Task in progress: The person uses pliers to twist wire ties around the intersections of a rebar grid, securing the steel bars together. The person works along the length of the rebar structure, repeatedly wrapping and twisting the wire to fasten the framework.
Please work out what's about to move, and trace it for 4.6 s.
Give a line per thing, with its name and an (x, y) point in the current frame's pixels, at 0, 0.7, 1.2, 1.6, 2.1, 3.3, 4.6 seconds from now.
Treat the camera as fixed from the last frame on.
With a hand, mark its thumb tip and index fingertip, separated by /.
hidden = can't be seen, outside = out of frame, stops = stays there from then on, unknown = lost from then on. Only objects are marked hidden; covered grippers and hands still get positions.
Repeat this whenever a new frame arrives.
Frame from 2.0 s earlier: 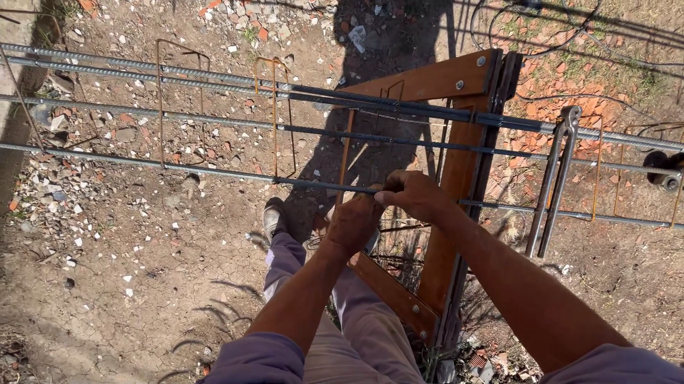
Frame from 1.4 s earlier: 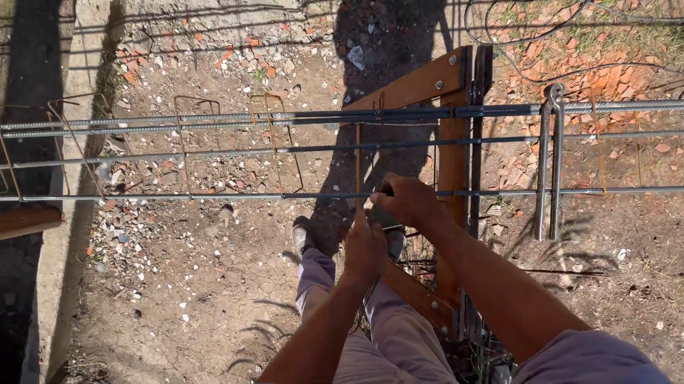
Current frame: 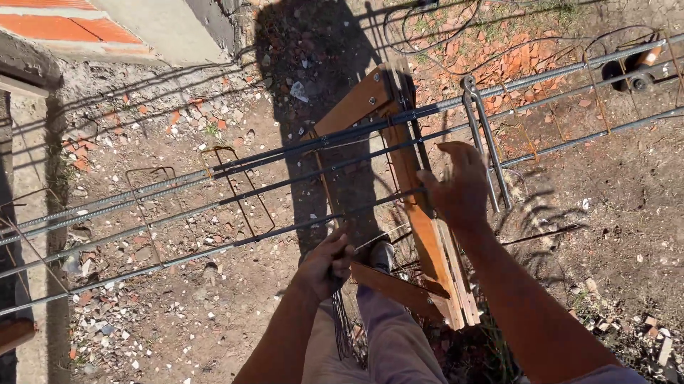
long-handled steel pliers: (484, 141) (467, 242) (368, 292) (364, 286) (351, 269) (346, 261) (355, 271)
left hand: (346, 238)/(348, 227) (338, 241)/(344, 247) (339, 242)/(347, 238) (340, 243)/(349, 238) (368, 249)/(343, 252) (378, 265)/(355, 282) (379, 269)/(373, 272)
right hand: (413, 182)/(440, 156) (433, 297)/(425, 311) (376, 332)/(368, 306) (370, 314)/(360, 299) (349, 312)/(352, 319) (340, 328)/(343, 318) (355, 325)/(359, 328)

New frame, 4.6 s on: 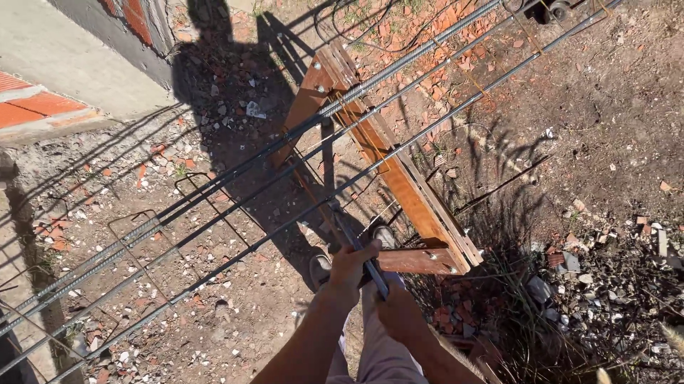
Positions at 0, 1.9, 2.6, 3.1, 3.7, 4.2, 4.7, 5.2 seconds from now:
long-handled steel pliers: (358, 251) (357, 178) (530, 274) outside (509, 266) (596, 303) (601, 311) (626, 259)
bundle of wire ties: hidden hidden (282, 345) (319, 341) (379, 332) (467, 362) hidden hidden
left hand: (377, 239)/(374, 244) (229, 350)/(239, 342) (272, 302)/(281, 329) (325, 311)/(328, 345) (460, 313)/(453, 315) (534, 328)/(536, 328) (575, 362)/(587, 357) (595, 322)/(604, 302)
right hand: (373, 299)/(377, 301) (343, 214)/(348, 234) (536, 291)/(527, 258) outside (504, 282)/(505, 278) (573, 314)/(558, 304) (592, 325)/(575, 316) (619, 268)/(604, 274)

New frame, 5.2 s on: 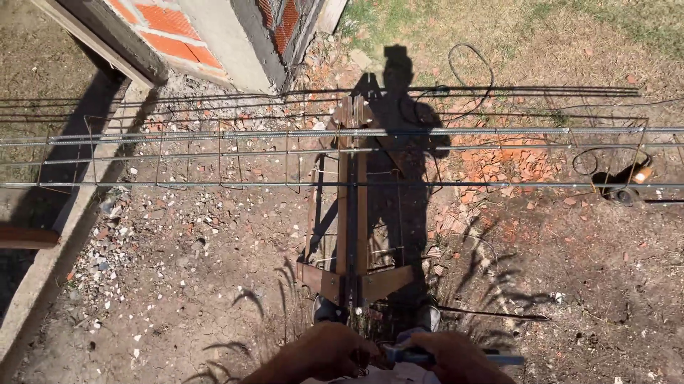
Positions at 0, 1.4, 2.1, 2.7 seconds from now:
long-handled steel pliers: (433, 356) (538, 238) (614, 160) (525, 180)
bundle of wire ties: hidden (449, 212) (450, 187) (433, 180)
left hand: (356, 365)/(379, 362) (446, 198)/(449, 206) (467, 181)/(468, 191) (454, 177)/(455, 192)
right hand: (423, 360)/(407, 355) (533, 246)/(530, 242) (584, 164)/(597, 164) (516, 170)/(516, 174)

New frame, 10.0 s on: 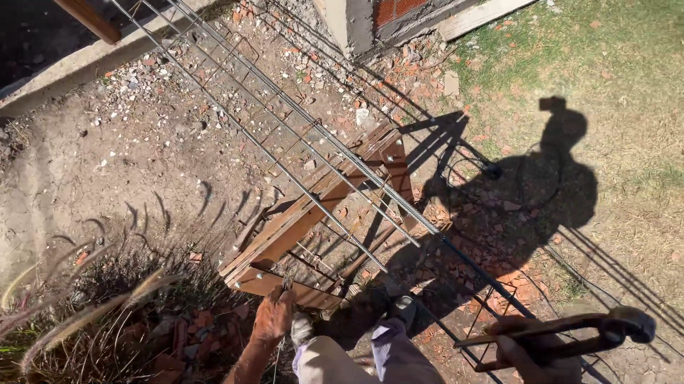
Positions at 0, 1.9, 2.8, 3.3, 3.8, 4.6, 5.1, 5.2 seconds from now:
bundle of wire ties: (286, 290) (101, 342) (47, 339) outside outside hidden hidden hidden
single wire tie: hidden hidden hidden (132, 376) (187, 339) hidden hidden hidden
left hand: (293, 296)/(291, 303) (71, 329)/(87, 299) (41, 318)/(56, 300) outside/(4, 339) (79, 356)/(72, 369) unknown
right hand: (493, 353)/(478, 343) (228, 338)/(234, 346) (176, 366)/(179, 353) outside (276, 344)/(250, 332) (328, 351)/(327, 355) (299, 254)/(287, 255) (291, 211)/(287, 208)

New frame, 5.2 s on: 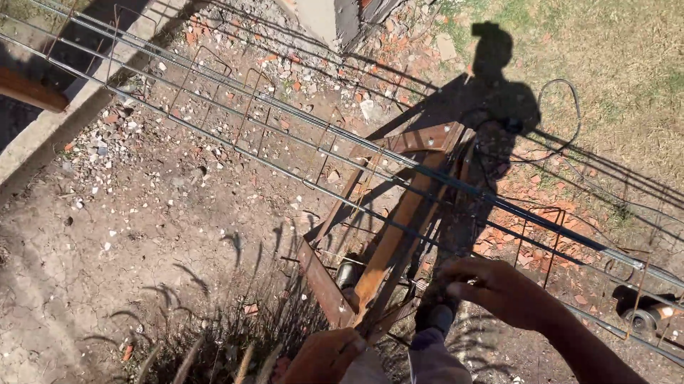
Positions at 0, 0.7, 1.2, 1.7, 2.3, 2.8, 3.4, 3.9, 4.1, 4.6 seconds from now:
single wire tie: hidden hidden hidden (354, 232) (368, 211) (369, 210) (373, 227) (376, 228) (381, 216) (375, 211)
left hand: (360, 344)/(351, 351) (289, 285)/(295, 285) (310, 261)/(314, 263) (339, 239)/(347, 234) (373, 217)/(374, 208) (373, 216)/(376, 209) (372, 217)/(373, 211) (375, 215)/(372, 208) (375, 213)/(370, 209) (374, 214)/(369, 213)
right hand: (458, 283)/(443, 277) (372, 194)/(374, 199) (379, 200)/(378, 204) (383, 195)/(388, 195) (388, 187)/(389, 193) (387, 184)/(388, 193) (379, 237)/(382, 245) (383, 243)/(388, 246) (388, 219)/(393, 217) (381, 207)/(380, 211)

